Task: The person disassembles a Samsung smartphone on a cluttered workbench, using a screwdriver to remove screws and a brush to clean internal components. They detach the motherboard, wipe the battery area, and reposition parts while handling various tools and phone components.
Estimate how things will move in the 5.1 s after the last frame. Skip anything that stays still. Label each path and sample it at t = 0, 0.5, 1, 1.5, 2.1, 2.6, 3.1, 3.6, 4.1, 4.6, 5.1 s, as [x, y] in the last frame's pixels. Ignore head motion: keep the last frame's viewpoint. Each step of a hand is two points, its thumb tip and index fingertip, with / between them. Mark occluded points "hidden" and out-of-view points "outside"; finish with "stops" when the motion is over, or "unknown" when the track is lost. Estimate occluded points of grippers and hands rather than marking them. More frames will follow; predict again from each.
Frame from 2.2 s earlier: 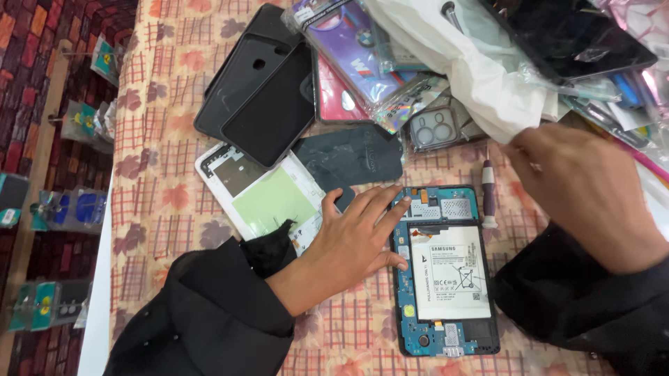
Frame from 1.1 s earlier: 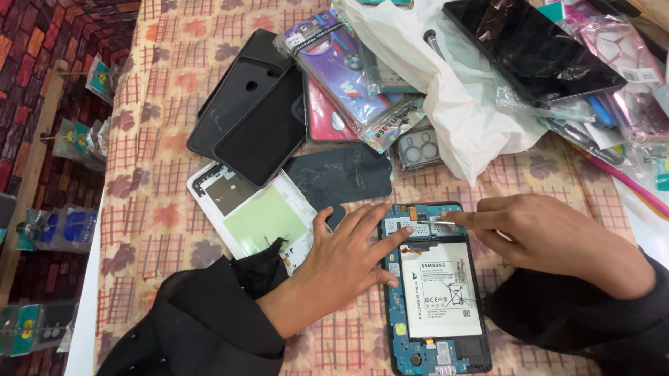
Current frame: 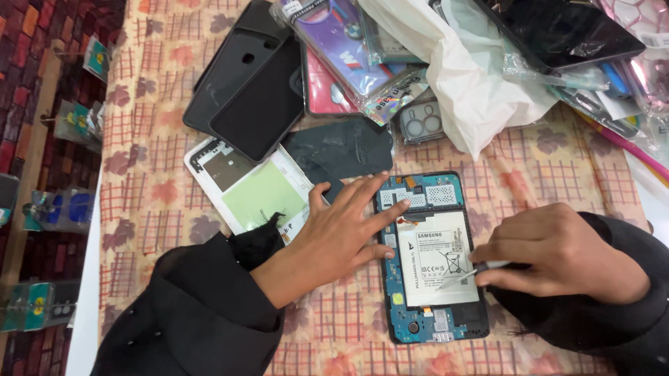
purple and white screwdriver: [495, 264] [461, 294] [453, 305] [440, 308] [446, 331] [447, 344] [592, 282] [580, 232] [574, 208] [513, 223] [524, 185]
blue motherboard: [393, 263] [393, 263] [393, 263] [393, 263] [393, 263] [392, 258] [447, 240] [528, 192] [498, 210] stops
left hand: [391, 260]/[405, 205] [388, 310]/[400, 200] [399, 309]/[396, 201] [400, 308]/[394, 200] [402, 309]/[398, 201] [397, 230]/[384, 176] [397, 229]/[385, 169] [403, 246]/[399, 203] [406, 260]/[412, 215] [413, 294]/[406, 215] [412, 295]/[406, 215]
right hand: [477, 279]/[475, 256] [462, 311]/[475, 287] [465, 309]/[470, 286] [432, 322]/[433, 294] [447, 351]/[444, 314] [441, 349]/[435, 313] [620, 297]/[568, 272] [629, 268]/[602, 241] [558, 227]/[544, 199] [485, 211]/[478, 197] [513, 190]/[516, 173]

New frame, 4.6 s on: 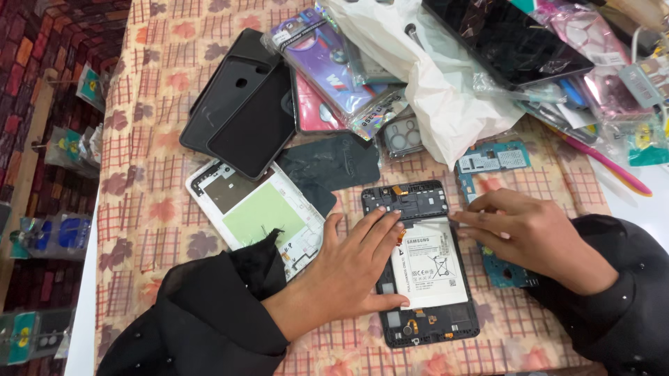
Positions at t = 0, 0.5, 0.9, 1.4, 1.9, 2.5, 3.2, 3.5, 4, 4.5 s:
purple and white screwdriver: [491, 227] [501, 191] [521, 179] stops
yellow and pink toothbrush: [596, 156] [596, 156] [595, 148] [593, 145] [606, 155] [432, 205] [491, 181] [493, 197] [516, 209] [524, 242]
left hand: [407, 303]/[396, 226] [406, 304]/[396, 226] [409, 298]/[387, 218] [433, 374]/[442, 324] [426, 358]/[435, 325] [425, 349]/[437, 320] [416, 342]/[427, 323] [416, 340]/[424, 320] [415, 318]/[420, 302] [396, 288]/[413, 262]
right hand: [470, 218]/[462, 206] [494, 197]/[496, 182] [582, 152]/[583, 148] [591, 158]/[602, 151] [592, 185]/[594, 170] [459, 210]/[438, 191] [511, 187]/[500, 173] [514, 203]/[500, 190] [540, 218]/[527, 210] [538, 245]/[522, 239]

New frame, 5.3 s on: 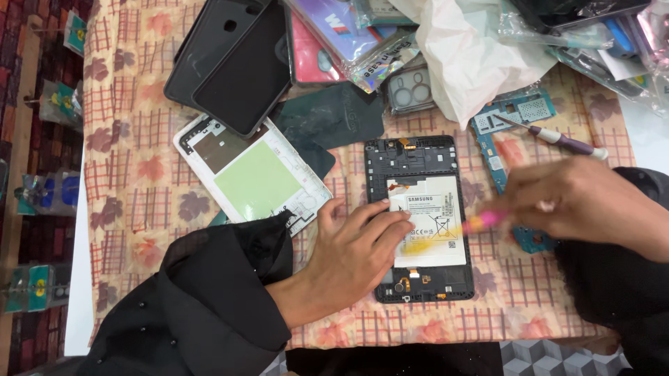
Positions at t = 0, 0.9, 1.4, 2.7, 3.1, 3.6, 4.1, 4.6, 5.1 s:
purple and white screwdriver: [553, 138] [553, 138] [553, 138] [553, 138] [553, 138] [564, 143] [533, 179] [510, 255] [428, 269]
blue motherboard: [501, 181] [501, 181] [501, 181] [501, 181] [501, 181] [501, 181] [501, 181] [476, 243] [390, 263]
yellow and pink toothbrush: [481, 221] [456, 231] [455, 185] [606, 110] [651, 111] [649, 121] stops
left hand: [389, 254]/[406, 224] [359, 220]/[383, 180] [376, 229]/[372, 178] [394, 235]/[392, 188] [394, 230]/[388, 182] [397, 237]/[395, 189] [397, 241]/[398, 193] [395, 247]/[407, 199] [375, 206]/[385, 181]
right hand: [510, 233]/[486, 221] [488, 221]/[470, 210] [481, 192]/[485, 184] [625, 123]/[623, 107] [641, 128]/[652, 116] [555, 155]/[567, 132] [505, 215]/[540, 186] [492, 287]/[501, 255] [410, 288]/[408, 239]

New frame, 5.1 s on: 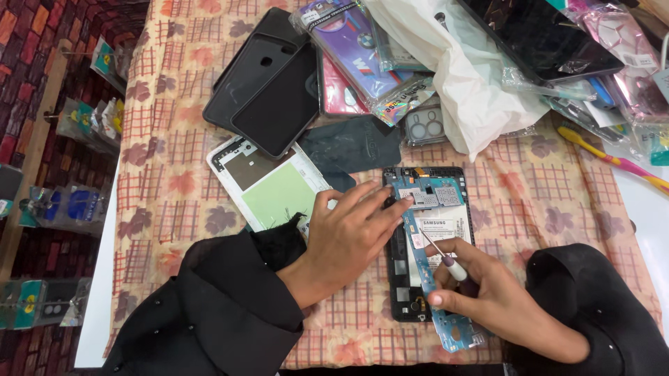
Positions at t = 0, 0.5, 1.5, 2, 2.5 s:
purple and white screwdriver: [455, 268] [449, 316] [476, 354] [473, 323] [469, 319]
blue motherboard: [422, 263] [396, 256] [393, 270] [395, 258] [397, 254]
left hand: [395, 222]/[406, 200] [390, 216]/[388, 199] [390, 215]/[384, 172] [393, 218]/[379, 167] [393, 219]/[380, 167]
right hand: [425, 299]/[421, 256] [438, 354]/[425, 299] [468, 373]/[440, 340] [458, 347]/[433, 315] [462, 339]/[434, 309]

